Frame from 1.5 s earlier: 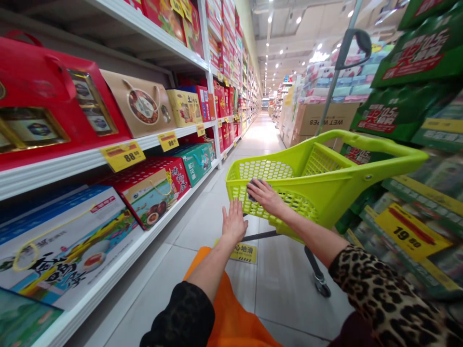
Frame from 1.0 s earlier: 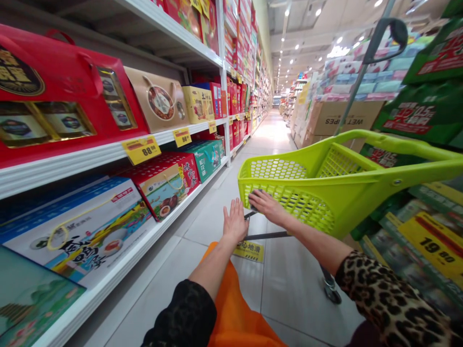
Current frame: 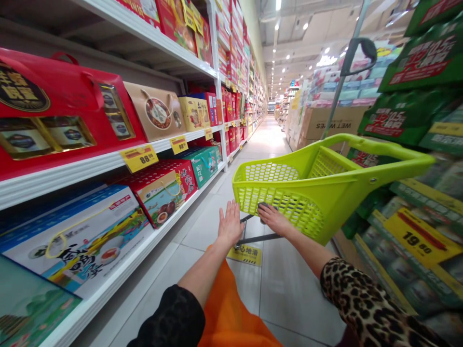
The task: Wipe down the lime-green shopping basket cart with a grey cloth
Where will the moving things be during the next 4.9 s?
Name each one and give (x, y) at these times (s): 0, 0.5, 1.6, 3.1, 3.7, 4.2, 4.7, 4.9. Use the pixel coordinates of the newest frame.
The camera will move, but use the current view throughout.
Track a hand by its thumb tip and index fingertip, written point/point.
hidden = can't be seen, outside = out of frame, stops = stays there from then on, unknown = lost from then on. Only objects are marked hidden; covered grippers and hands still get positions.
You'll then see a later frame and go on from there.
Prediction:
grey cloth: (263, 209) (278, 200) (343, 215) (311, 185) (308, 191) (334, 192) (326, 219) (312, 233)
right hand: (265, 220)/(257, 216) (284, 209)/(272, 204) (357, 222)/(339, 214) (318, 188)/(306, 181) (312, 194)/(301, 190) (339, 200)/(323, 196) (334, 230)/(316, 222) (316, 242)/(301, 225)

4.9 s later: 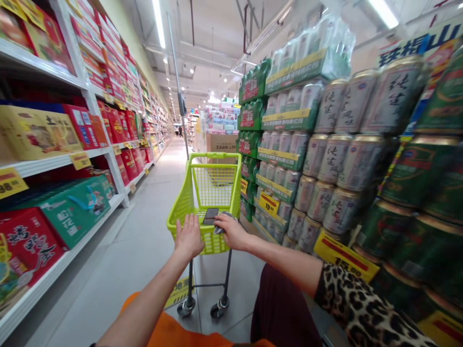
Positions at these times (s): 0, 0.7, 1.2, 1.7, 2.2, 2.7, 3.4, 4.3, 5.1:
grey cloth: (218, 228) (211, 225) (209, 224) (220, 222) (220, 221) (216, 222) (219, 220) (190, 225) (201, 222)
left hand: (198, 239)/(197, 216) (188, 248)/(189, 224) (193, 249)/(191, 223) (192, 247)/(192, 222) (187, 246)/(189, 223) (186, 246)/(190, 224) (187, 247)/(191, 223) (178, 247)/(186, 222) (182, 238)/(191, 222)
right hand: (222, 234)/(211, 226) (212, 228)/(209, 223) (211, 224)/(207, 222) (219, 221)/(216, 217) (220, 221)/(218, 216) (216, 222)/(214, 218) (219, 224)/(217, 218) (193, 226)/(193, 223) (201, 226)/(200, 220)

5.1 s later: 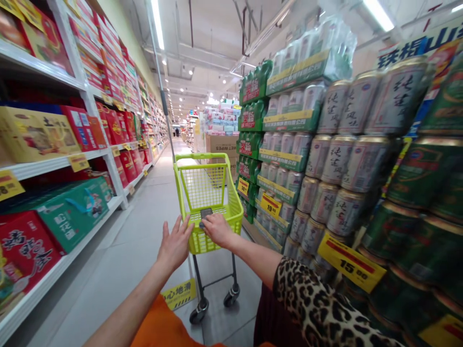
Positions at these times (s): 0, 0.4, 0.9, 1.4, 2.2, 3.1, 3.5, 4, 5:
lime-green shopping basket cart: (208, 202) (204, 205) (204, 204) (210, 202) (215, 200) (218, 197) (214, 195) (209, 198) (208, 197)
grey cloth: (203, 225) (230, 217) (225, 220) (242, 216) (254, 215) (251, 208) (254, 206) (257, 207) (245, 202)
left hand: (184, 241)/(193, 224) (194, 247)/(200, 224) (194, 246)/(199, 224) (206, 238)/(213, 215) (233, 236)/(238, 215) (229, 217)/(234, 201) (220, 214)/(224, 198) (209, 211)/(212, 194) (248, 203)/(244, 201)
right hand: (203, 229)/(202, 223) (229, 220)/(225, 216) (226, 221)/(221, 217) (242, 211)/(239, 212) (254, 209)/(251, 213) (253, 209)/(249, 206) (254, 207)/(252, 203) (257, 205)/(254, 202) (248, 211)/(249, 194)

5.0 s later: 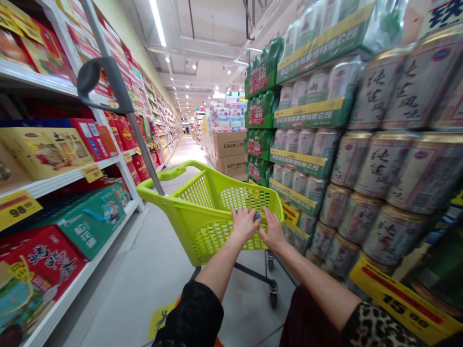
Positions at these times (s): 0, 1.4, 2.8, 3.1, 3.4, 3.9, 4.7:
lime-green shopping basket cart: (213, 212) (210, 216) (212, 214) (211, 216) (210, 214) (211, 217) (212, 225)
grey cloth: (257, 217) (215, 211) (254, 217) (221, 213) (245, 219) (204, 213) (108, 117)
left hand: (260, 218)/(256, 214) (207, 216)/(214, 208) (246, 222)/(253, 215) (216, 218)/(224, 211) (238, 224)/(246, 216) (198, 218)/(207, 212) (109, 124)/(103, 111)
right hand: (260, 227)/(261, 207) (267, 230)/(261, 214) (268, 231)/(262, 213) (268, 234)/(261, 216) (264, 234)/(259, 216) (269, 235)/(259, 218) (268, 234)/(260, 219)

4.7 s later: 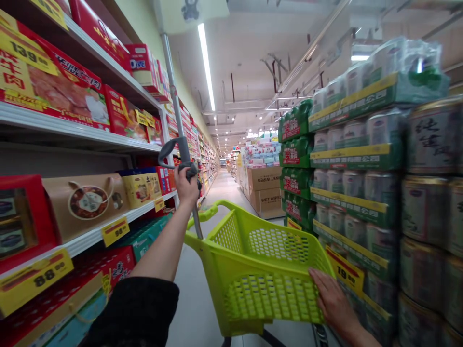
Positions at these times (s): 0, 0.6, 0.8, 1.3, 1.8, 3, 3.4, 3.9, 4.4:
lime-green shopping basket cart: (253, 268) (264, 263) (263, 260) (264, 264) (263, 266) (255, 257) (249, 254) (249, 256) (242, 254)
grey cloth: (190, 173) (207, 210) (210, 202) (212, 232) (213, 236) (289, 254) (273, 250) (326, 264) (303, 261)
left hand: (190, 178)/(188, 170) (206, 206)/(200, 200) (209, 193)/(203, 188) (209, 215)/(206, 211) (209, 224)/(203, 217) (260, 257)/(258, 252) (258, 257)/(257, 252) (252, 253)/(251, 251) (268, 264)/(266, 260)
right hand: (323, 294)/(310, 271) (324, 287)/(312, 271) (320, 280)/(313, 270) (327, 275)/(321, 269) (329, 273)/(323, 268) (295, 266)/(289, 256) (281, 260)/(277, 250) (327, 268)/(321, 265) (306, 260)/(307, 266)

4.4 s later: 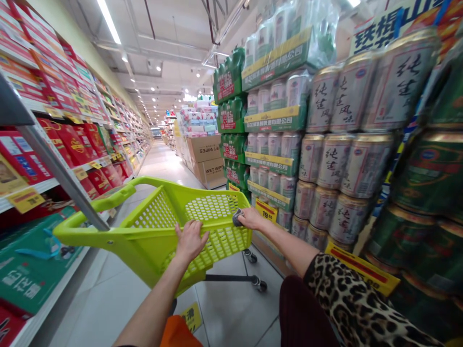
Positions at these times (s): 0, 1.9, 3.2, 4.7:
lime-green shopping basket cart: (177, 231) (185, 230) (196, 230) (190, 232)
grey cloth: (237, 218) (225, 233) (216, 226) (205, 247)
left hand: (206, 232)/(205, 227) (181, 251)/(173, 234) (208, 257)/(202, 245) (166, 282)/(171, 250)
right hand: (239, 216)/(241, 221) (230, 244)/(222, 240) (218, 228)/(213, 230) (213, 251)/(206, 248)

